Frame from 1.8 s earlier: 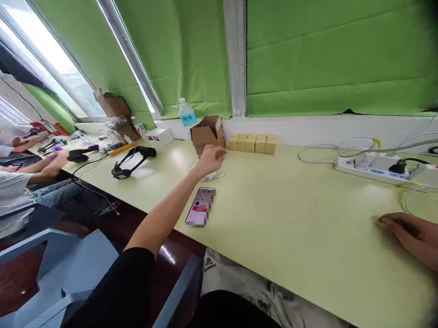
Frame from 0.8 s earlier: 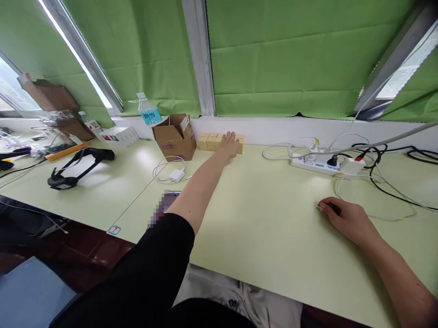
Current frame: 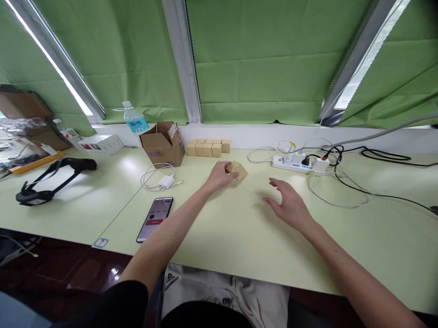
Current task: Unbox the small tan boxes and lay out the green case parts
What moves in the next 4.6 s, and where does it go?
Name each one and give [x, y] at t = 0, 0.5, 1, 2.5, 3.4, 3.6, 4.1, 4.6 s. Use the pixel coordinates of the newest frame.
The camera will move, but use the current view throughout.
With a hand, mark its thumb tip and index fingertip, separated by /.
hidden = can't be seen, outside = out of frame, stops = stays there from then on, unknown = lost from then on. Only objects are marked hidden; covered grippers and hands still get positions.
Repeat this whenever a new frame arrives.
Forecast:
small tan cardboard box: [238, 170] [242, 194] [241, 196] [247, 193] [245, 195] [248, 192] [264, 178] [261, 181]
green case lid: hidden hidden hidden [239, 193] [235, 194] [228, 187] [228, 190] [233, 208]
clear plastic case shell: hidden hidden hidden hidden hidden [237, 189] [231, 196] [233, 216]
left hand: [237, 173]/[232, 166] [233, 190]/[235, 181] [226, 194]/[230, 180] [231, 195]/[238, 195] [231, 190]/[234, 194] [224, 182]/[225, 184] [228, 186]/[230, 188] [233, 202]/[237, 205]
right hand: [265, 196]/[268, 180] [241, 203]/[242, 185] [242, 204]/[241, 187] [244, 201]/[246, 187] [243, 204]/[243, 189] [245, 201]/[247, 186] [261, 186]/[272, 178] [256, 189]/[264, 176]

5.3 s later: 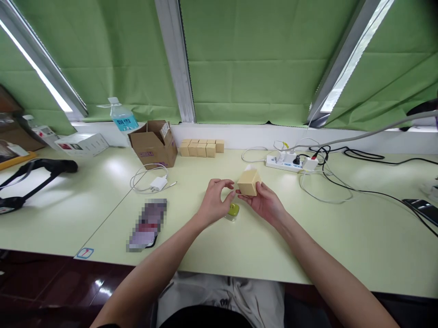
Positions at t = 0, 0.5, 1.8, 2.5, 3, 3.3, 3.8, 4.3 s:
small tan cardboard box: [248, 182] [246, 181] [248, 182] [247, 184] [253, 179] [253, 180] [248, 188] [201, 175]
left hand: [233, 192]/[234, 184] [237, 194]/[241, 177] [232, 198]/[233, 180] [228, 198]/[243, 190] [239, 201]/[244, 200] [239, 194]/[235, 193] [238, 188]/[237, 193] [196, 175]/[196, 181]
right hand: [256, 181]/[249, 178] [247, 191]/[241, 179] [252, 187]/[247, 183] [257, 181]/[246, 181] [254, 183]/[250, 181] [250, 186]/[255, 180] [246, 187]/[252, 184] [243, 195]/[245, 192]

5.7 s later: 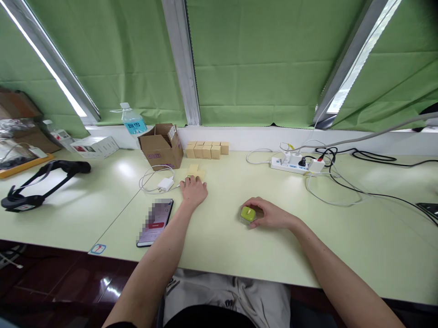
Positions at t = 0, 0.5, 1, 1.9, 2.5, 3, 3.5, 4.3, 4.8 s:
green case lid: [248, 213] [250, 208] [248, 196] [228, 186] [228, 189] [234, 196] [240, 195] stops
clear plastic case shell: [244, 220] [245, 214] [252, 202] [252, 194] [262, 188] hidden hidden hidden [261, 185]
small white insert: hidden hidden hidden [233, 188] [233, 188] [240, 196] [245, 197] stops
left hand: [204, 184]/[199, 182] [210, 179]/[207, 168] [247, 197]/[249, 192] [227, 180]/[227, 185] [227, 188]/[228, 188] [236, 193]/[234, 196] [237, 188]/[240, 186] [240, 196]/[242, 198] [238, 195]/[240, 201]
right hand: [250, 227]/[244, 211] [251, 221]/[244, 207] [242, 205]/[245, 193] [247, 199]/[253, 189] [258, 190]/[264, 181] [244, 202]/[237, 192] [248, 201]/[243, 190] stops

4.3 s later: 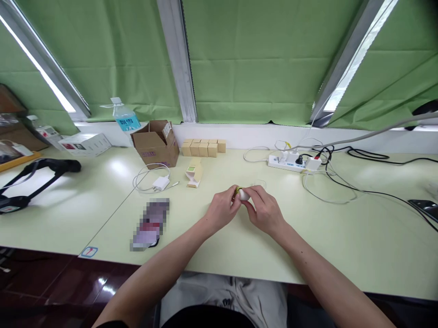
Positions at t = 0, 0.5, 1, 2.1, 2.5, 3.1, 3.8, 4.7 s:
green case lid: [237, 192] [238, 192] [238, 192] [227, 183] [228, 184] [237, 192] [238, 193] [210, 177]
small white insert: [244, 194] [243, 194] [246, 192] [245, 181] [244, 182] hidden hidden [245, 184]
left hand: [237, 195]/[240, 197] [235, 194]/[238, 200] [243, 194]/[245, 182] [230, 189]/[227, 177] [232, 191]/[229, 178] [242, 201]/[239, 184] [244, 203]/[244, 186] [214, 182]/[213, 172]
right hand: [245, 199]/[241, 191] [246, 198]/[239, 188] [247, 196]/[243, 187] [247, 183]/[245, 181] [246, 185]/[245, 180] [247, 192]/[241, 191] [246, 191]/[242, 193] [250, 190]/[247, 190]

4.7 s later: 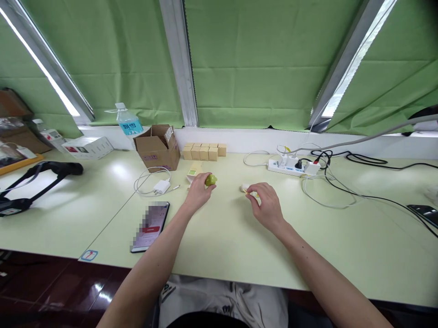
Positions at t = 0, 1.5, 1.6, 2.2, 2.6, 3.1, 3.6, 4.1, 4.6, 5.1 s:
clear plastic case shell: hidden [263, 190] [263, 190] [258, 186] [256, 183] [258, 180] hidden hidden hidden [258, 181]
small yellow ring: [246, 193] [232, 184] stops
left hand: [214, 185]/[213, 176] [213, 190]/[214, 180] [213, 189]/[214, 181] [214, 181]/[214, 174] [214, 179]/[216, 172] [214, 181]/[216, 173] [230, 188]/[231, 186] [230, 181]/[231, 183] [220, 171]/[223, 169] [212, 161]/[214, 150]
right hand: [250, 194]/[247, 194] [238, 189]/[231, 186] [242, 184]/[235, 180] [267, 188]/[261, 176] [262, 185]/[259, 177] [260, 184]/[260, 173] [246, 190]/[245, 185] [247, 184]/[245, 180] [254, 189]/[250, 174] [267, 212]/[263, 214]

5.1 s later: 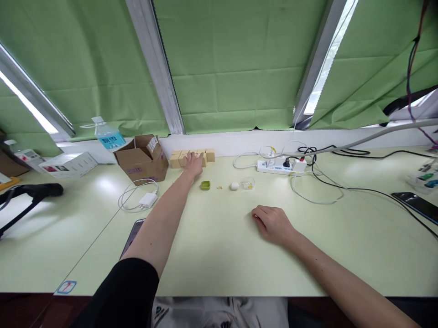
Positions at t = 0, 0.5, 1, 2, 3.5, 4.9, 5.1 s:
small tan cardboard box: [203, 159] [202, 159] [206, 189] [229, 214] [234, 210] [240, 189] [238, 189]
green and clear case: hidden hidden hidden hidden [227, 207] [219, 217] [220, 218]
left hand: [201, 167]/[202, 156] [201, 165]/[202, 156] [208, 189]/[201, 180] [222, 217]/[227, 198] [221, 211]/[223, 197] [215, 210]/[217, 213] [216, 214]/[219, 212]
right hand: [258, 217]/[254, 219] [256, 218]/[252, 219] [244, 218]/[238, 203] [230, 219]/[224, 204] [229, 216]/[232, 199] [248, 190]/[241, 192] [248, 187]/[237, 189]

